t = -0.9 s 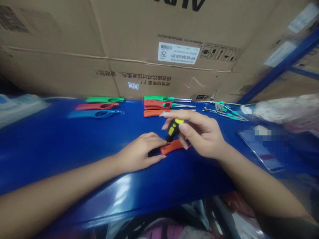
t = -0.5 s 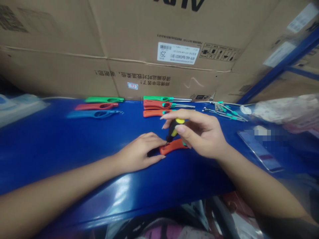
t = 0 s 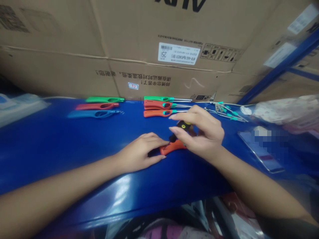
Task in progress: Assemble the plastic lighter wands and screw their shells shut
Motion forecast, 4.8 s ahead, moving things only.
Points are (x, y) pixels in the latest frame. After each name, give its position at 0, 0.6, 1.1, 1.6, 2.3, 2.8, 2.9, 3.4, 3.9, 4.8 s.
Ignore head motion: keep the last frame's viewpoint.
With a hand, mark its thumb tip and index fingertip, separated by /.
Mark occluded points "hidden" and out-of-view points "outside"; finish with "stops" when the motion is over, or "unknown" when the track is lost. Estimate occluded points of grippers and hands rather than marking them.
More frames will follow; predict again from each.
black and yellow screwdriver: (179, 129) (174, 126) (174, 129) (178, 133) (178, 130) (175, 133) (174, 128) (178, 133) (221, 101) (208, 113)
orange lighter wand: (175, 146) (175, 146) (176, 146) (173, 148) (177, 146) (173, 149) (173, 147) (169, 148) (176, 141) (177, 141)
left hand: (165, 157)/(171, 148) (164, 157)/(171, 147) (164, 158)/(170, 148) (164, 157)/(170, 150) (164, 156)/(170, 149) (164, 156)/(166, 151) (163, 156)/(166, 150) (163, 155)/(166, 149) (159, 150)/(165, 138) (165, 148)/(169, 133)
right hand: (173, 130)/(170, 121) (182, 123)/(164, 106) (176, 131)/(165, 119) (171, 138)/(167, 124) (178, 132)/(168, 122) (170, 138)/(163, 127) (169, 134)/(163, 123) (164, 140)/(161, 127) (193, 105)/(198, 99) (205, 119)/(205, 112)

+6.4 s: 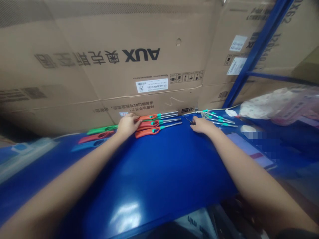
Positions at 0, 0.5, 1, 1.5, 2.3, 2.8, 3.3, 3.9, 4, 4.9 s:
blue lighter shell half: (86, 146) (86, 146) (86, 146) (86, 146) (86, 146) (93, 148) (99, 150) (145, 168) (143, 168) (146, 156)
left hand: (141, 120)/(141, 120) (144, 120)/(145, 117) (146, 123)/(146, 123) (145, 135)/(147, 128) (139, 137)/(140, 129) (109, 133)/(103, 135) (99, 154)/(93, 154) (150, 179)/(156, 169) (146, 175)/(155, 163) (143, 164)/(144, 152)
right hand: (191, 126)/(193, 123) (191, 126)/(194, 120) (190, 126)/(193, 121) (179, 126)/(176, 121) (174, 133)/(169, 130) (172, 135)/(168, 132) (173, 136)/(168, 132) (157, 174)/(154, 168) (158, 169)/(159, 167) (161, 159)/(164, 159)

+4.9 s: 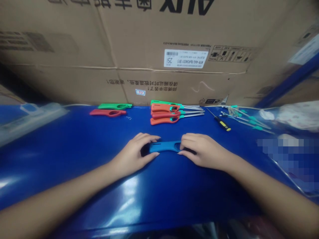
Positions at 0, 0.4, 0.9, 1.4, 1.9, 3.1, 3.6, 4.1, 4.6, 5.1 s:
blue lighter shell half: (167, 147) (167, 147) (174, 159) (174, 162) (171, 152) stops
blue lighter shell half: hidden hidden (169, 144) (170, 145) (169, 145) (171, 144) (164, 138) (167, 137) stops
metal lighter nozzle with tube and wire: hidden hidden hidden hidden hidden (246, 113) (227, 105) (196, 137) (189, 139) (188, 137)
left hand: (158, 153)/(161, 140) (158, 153)/(161, 139) (157, 151)/(160, 139) (159, 152)/(160, 139) (160, 155)/(164, 145) (162, 166)/(168, 156) (153, 160)/(160, 151) (164, 142)/(166, 131) (164, 146)/(167, 139) (165, 148)/(168, 145)
right hand: (180, 153)/(182, 153) (180, 151)/(182, 152) (186, 149)/(190, 153) (184, 153)/(191, 154) (183, 147)/(189, 149) (242, 117)/(242, 114) (225, 106)/(225, 105) (187, 135)/(186, 135) (186, 142)/(182, 138) (189, 139)/(181, 136)

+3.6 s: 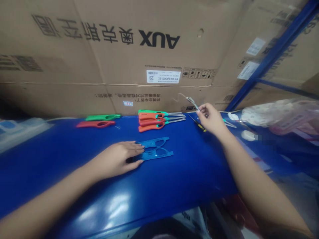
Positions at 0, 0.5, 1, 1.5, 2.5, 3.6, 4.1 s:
metal lighter nozzle with tube and wire: (199, 111) (177, 138) (171, 141) (170, 140) (172, 147) (176, 149) (174, 149)
left hand: (142, 163)/(148, 155) (150, 146)/(151, 136) (150, 149)/(153, 143) (152, 151)/(154, 148) (151, 149)/(152, 147) (151, 151)/(153, 149) (152, 152)/(154, 150)
right hand: (198, 112)/(198, 111) (169, 137)/(169, 138) (169, 144)/(166, 141) (171, 141)/(165, 139) (170, 149)/(169, 149) (171, 152)/(171, 153) (169, 151)/(170, 154)

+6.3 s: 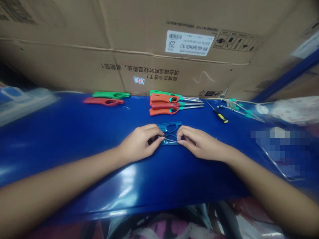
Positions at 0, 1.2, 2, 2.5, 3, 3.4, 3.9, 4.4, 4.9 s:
metal lighter nozzle with tube and wire: (180, 141) (183, 142) (181, 143) (183, 142) (185, 143) (186, 147) stops
left hand: (164, 140)/(165, 138) (162, 138)/(168, 136) (164, 143)/(166, 138) (165, 144)/(166, 137) (167, 150)/(170, 142) (168, 152)/(171, 139) (168, 152)/(172, 139) (168, 152)/(172, 143) (169, 151)/(172, 144)

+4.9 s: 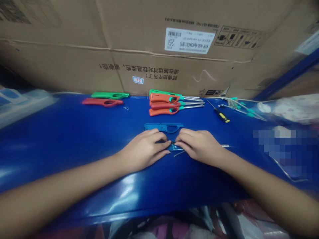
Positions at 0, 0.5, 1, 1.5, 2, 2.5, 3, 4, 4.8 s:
blue lighter shell half: (172, 147) (171, 146) (171, 144) (172, 141) (173, 139) stops
metal lighter nozzle with tube and wire: (186, 147) (187, 146) (184, 147) (183, 143) stops
left hand: (169, 152)/(173, 145) (169, 152)/(173, 141) (167, 149)/(171, 142) (165, 148)/(172, 146) stops
right hand: (177, 143)/(180, 144) (179, 142)/(180, 145) (181, 153)/(178, 149) (181, 150)/(179, 147) (182, 149)/(179, 145) (182, 151)/(183, 150) (183, 147)/(195, 150) (184, 145)/(179, 143) (184, 144)/(180, 144)

